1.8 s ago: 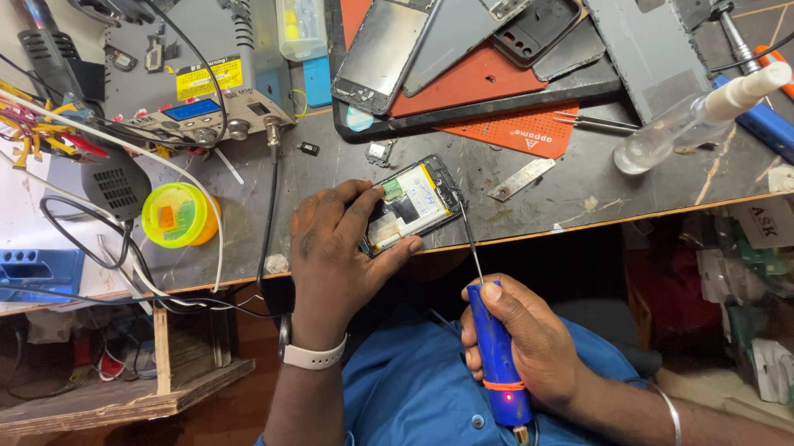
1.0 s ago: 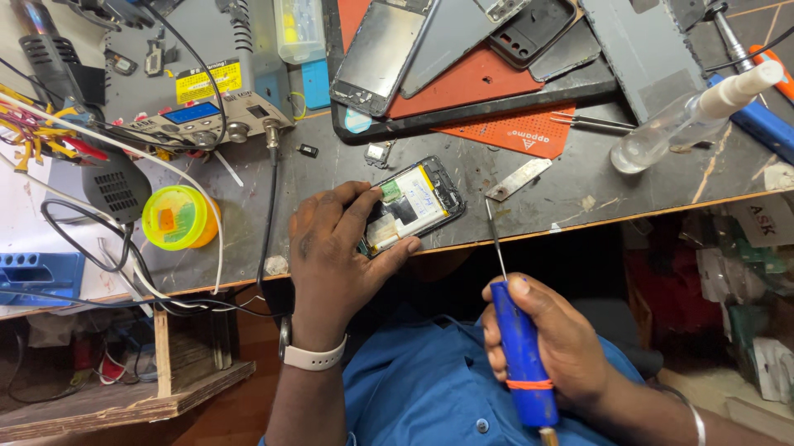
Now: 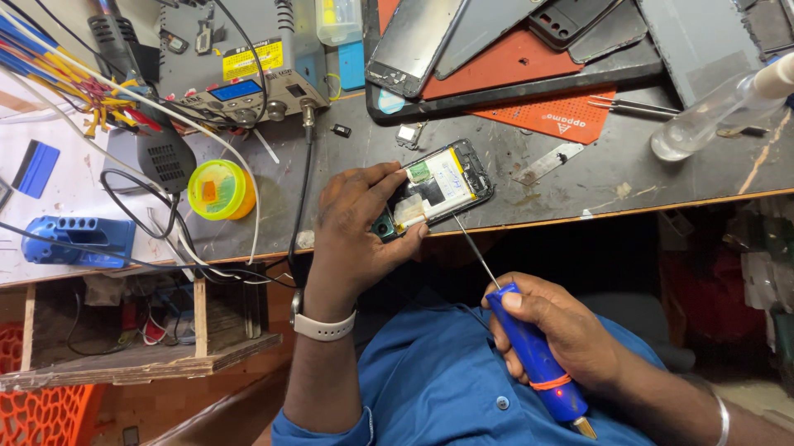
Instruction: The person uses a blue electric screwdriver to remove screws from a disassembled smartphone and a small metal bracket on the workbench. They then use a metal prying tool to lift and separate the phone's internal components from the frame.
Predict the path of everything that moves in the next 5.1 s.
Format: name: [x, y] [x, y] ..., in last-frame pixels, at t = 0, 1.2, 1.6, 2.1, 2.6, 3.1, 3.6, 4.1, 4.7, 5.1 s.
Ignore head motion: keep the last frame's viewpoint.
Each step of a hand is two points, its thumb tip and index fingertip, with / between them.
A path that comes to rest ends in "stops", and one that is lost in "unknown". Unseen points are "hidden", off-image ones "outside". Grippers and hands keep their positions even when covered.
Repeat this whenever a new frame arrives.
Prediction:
blue electric screwdriver: [531, 347] [538, 337] [536, 333] [532, 330] [532, 331] [533, 331] [533, 330] [528, 329] stops
left hand: [421, 230]/[403, 175] [427, 242]/[401, 171] [399, 251]/[403, 172] [392, 249]/[401, 172] [392, 251]/[400, 174] [393, 250]/[401, 174] [393, 249]/[398, 172] [394, 251]/[399, 174] [396, 250]/[397, 175] [405, 243]/[397, 186]
right hand: [508, 297]/[486, 309] [516, 295]/[492, 303] [515, 291]/[493, 299] [514, 289]/[490, 294] [512, 292]/[490, 295] [519, 292]/[492, 292] stops

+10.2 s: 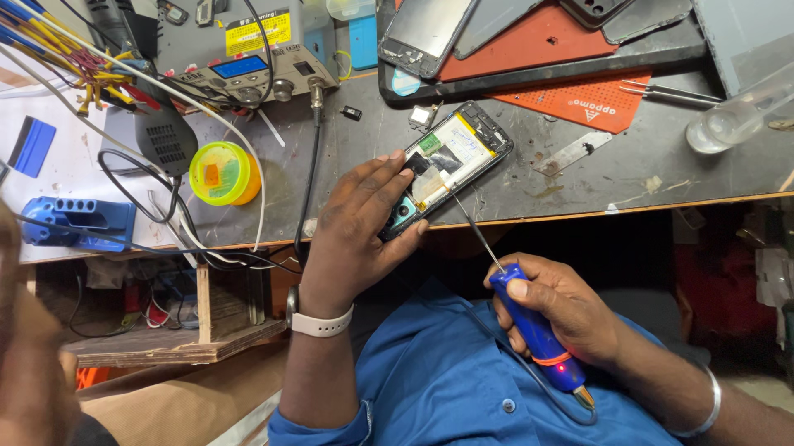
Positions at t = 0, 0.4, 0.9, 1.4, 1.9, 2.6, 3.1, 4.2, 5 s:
disassembled smartphone with exposed battery: [442, 168] [442, 168] [443, 167] [443, 165] [441, 163] [422, 204] [441, 190] [450, 200] [447, 202]
blue electric screwdriver: [532, 325] [531, 326] [532, 325] [533, 322] [548, 316] [591, 363] [576, 361] [557, 356] [557, 351]
left hand: [424, 227]/[407, 174] [425, 226]/[408, 173] [426, 226]/[409, 172] [428, 223]/[409, 170] [439, 218]/[402, 142] [441, 228]/[436, 190] [466, 193]/[443, 142] [470, 207]/[461, 144] [464, 209]/[459, 148]
right hand: [515, 287]/[491, 288] [513, 287]/[489, 287] [515, 283]/[490, 285] [520, 278]/[493, 283] [544, 272]/[505, 267] [594, 327]/[543, 308] [581, 330]/[536, 320] [545, 316]/[510, 319] [550, 308]/[512, 318]

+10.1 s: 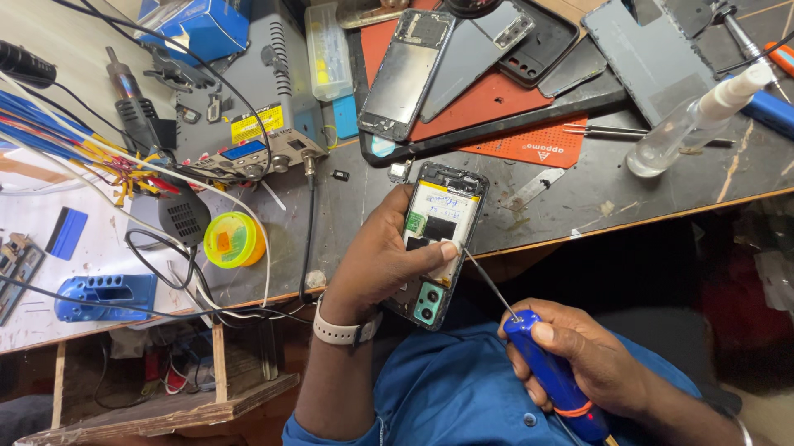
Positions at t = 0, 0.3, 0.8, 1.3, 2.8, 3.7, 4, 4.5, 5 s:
disassembled smartphone with exposed battery: [434, 244] [435, 244] [433, 243] [432, 244] [449, 249] [448, 250] [448, 252] [453, 260] [456, 259]
blue electric screwdriver: [551, 370] [550, 368] [550, 360] [548, 356] [542, 334] [526, 327] [527, 325] [559, 331] [561, 335]
left hand: [454, 249]/[443, 197] [452, 249]/[444, 198] [449, 248]/[444, 198] [448, 248]/[439, 196] [467, 254]/[436, 210] [467, 255]/[439, 212] [467, 259]/[439, 213] [472, 274]/[446, 220] [472, 274]/[447, 226]
right hand: [538, 325]/[508, 339] [540, 324]/[508, 337] [542, 315]/[507, 329] [539, 313]/[504, 327] [545, 290]/[505, 291] [527, 277]/[495, 282] [527, 276]/[497, 282] [544, 291]/[520, 292] [550, 290]/[522, 292]

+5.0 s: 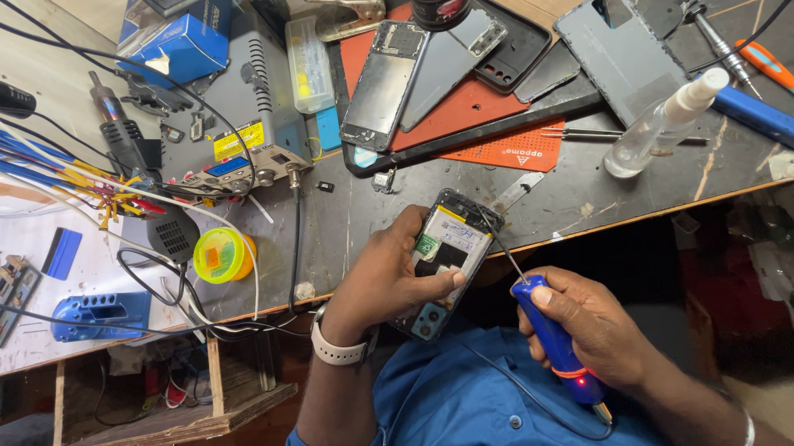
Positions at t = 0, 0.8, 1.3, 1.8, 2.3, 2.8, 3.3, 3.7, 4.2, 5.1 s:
disassembled smartphone with exposed battery: [445, 264] [437, 292] [447, 289] [448, 293] [451, 290] [455, 282] [419, 215] [417, 216] [414, 218] [415, 223]
blue electric screwdriver: [553, 336] [623, 298] [623, 369] [641, 375] [593, 373] [571, 361] [571, 366] [553, 372] [548, 373] [542, 368]
left hand: [461, 279]/[436, 231] [445, 315]/[450, 252] [450, 316]/[451, 260] [447, 324]/[452, 262] [456, 319]/[460, 252] [465, 306]/[457, 245] [435, 214]/[411, 179] [437, 216]/[408, 182] [432, 217]/[405, 181] [432, 221]/[410, 183]
right hand: [540, 291]/[514, 294] [603, 247]/[587, 261] [589, 345]/[570, 337] [606, 345]/[584, 331] [561, 337]/[543, 335] [570, 313]/[528, 315] [559, 323]/[525, 320] [533, 338]/[512, 338] [531, 334]/[505, 341] [525, 328]/[500, 338]

